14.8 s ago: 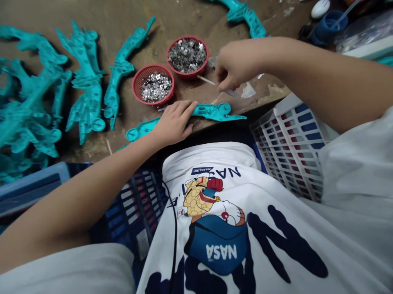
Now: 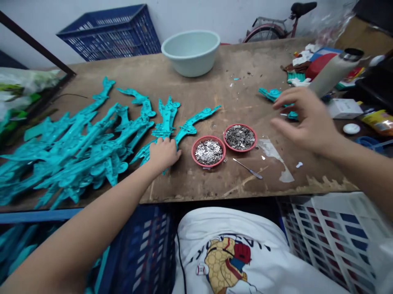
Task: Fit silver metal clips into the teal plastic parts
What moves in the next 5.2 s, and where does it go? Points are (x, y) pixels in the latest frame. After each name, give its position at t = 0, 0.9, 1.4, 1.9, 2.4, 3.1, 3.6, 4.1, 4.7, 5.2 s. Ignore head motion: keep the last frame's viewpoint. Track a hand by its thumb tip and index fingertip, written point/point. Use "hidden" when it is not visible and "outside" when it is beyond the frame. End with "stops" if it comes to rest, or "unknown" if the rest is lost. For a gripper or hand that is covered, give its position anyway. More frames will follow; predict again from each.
teal plastic wing-shaped part: (187, 129) (216, 171) (225, 181) (218, 182) (221, 179) (221, 179) (221, 179) (221, 179) (221, 179) (228, 178)
small silver metal clip: hidden hidden hidden hidden hidden hidden hidden (228, 163) (236, 170) hidden
left hand: (177, 151)/(171, 147) (174, 185)/(170, 187) (187, 187)/(192, 186) (223, 193)/(236, 183) (210, 164)/(211, 166) unknown

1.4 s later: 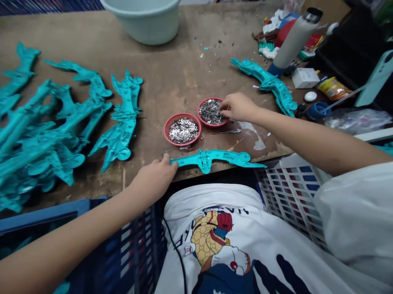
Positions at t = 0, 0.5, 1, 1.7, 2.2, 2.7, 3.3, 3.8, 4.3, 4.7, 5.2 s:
thin metal tweezers: (230, 132) (230, 132) (230, 132) (230, 132) (230, 132) (230, 132) (230, 132) (230, 132) (228, 134) (227, 135) (224, 150)
small silver metal clip: hidden hidden hidden hidden hidden (203, 138) (212, 144) hidden hidden hidden hidden
left hand: (164, 170)/(171, 169) (203, 169)/(215, 159) (187, 143)/(188, 146) unknown
right hand: (222, 113)/(219, 112) (219, 109)/(218, 109) (210, 122)/(215, 119) (223, 151)/(222, 150) (225, 149)/(222, 148) (220, 150)/(218, 150) (209, 144)/(209, 143) (218, 148)/(217, 153) unknown

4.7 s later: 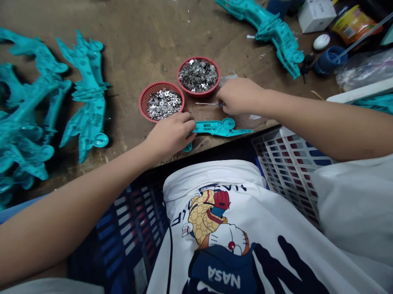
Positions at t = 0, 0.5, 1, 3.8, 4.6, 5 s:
teal plastic wing-shaped part: (192, 132) (192, 131) (193, 132) (275, 16) (273, 9) (276, 14)
teal plastic wing-shaped part: (91, 91) (91, 91) (91, 91) (90, 88) outside hidden
thin metal tweezers: (215, 104) (212, 124) (213, 126) (221, 98) stops
left hand: (192, 131)/(193, 132) (195, 136)/(204, 124) (195, 137)/(205, 124) (101, 100)/(77, 88) (35, 53)/outside (175, 83)/outside
right hand: (227, 105)/(222, 107) (213, 129)/(214, 125) (217, 131)/(217, 131) (278, 35)/(296, 36) (262, 21)/(289, 13) unknown

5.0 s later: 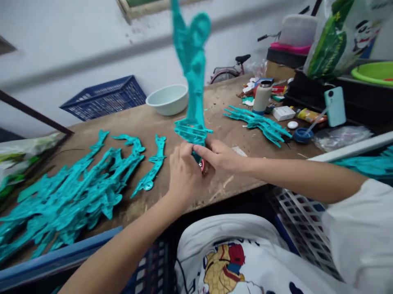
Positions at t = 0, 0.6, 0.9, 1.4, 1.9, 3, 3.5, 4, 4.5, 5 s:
teal plastic wing-shaped part: (193, 131) (223, 184) (215, 188) (215, 188) (215, 188) (215, 188) (215, 188) (215, 188) (216, 186) (205, 187)
left hand: (203, 161)/(192, 139) (205, 191)/(217, 184) (197, 193)/(203, 194) (203, 178)/(201, 177) (199, 176)/(197, 178) (195, 194)/(199, 178) (190, 190)/(185, 172) (200, 190)/(199, 172) (207, 204)/(216, 194) (196, 174)/(196, 176)

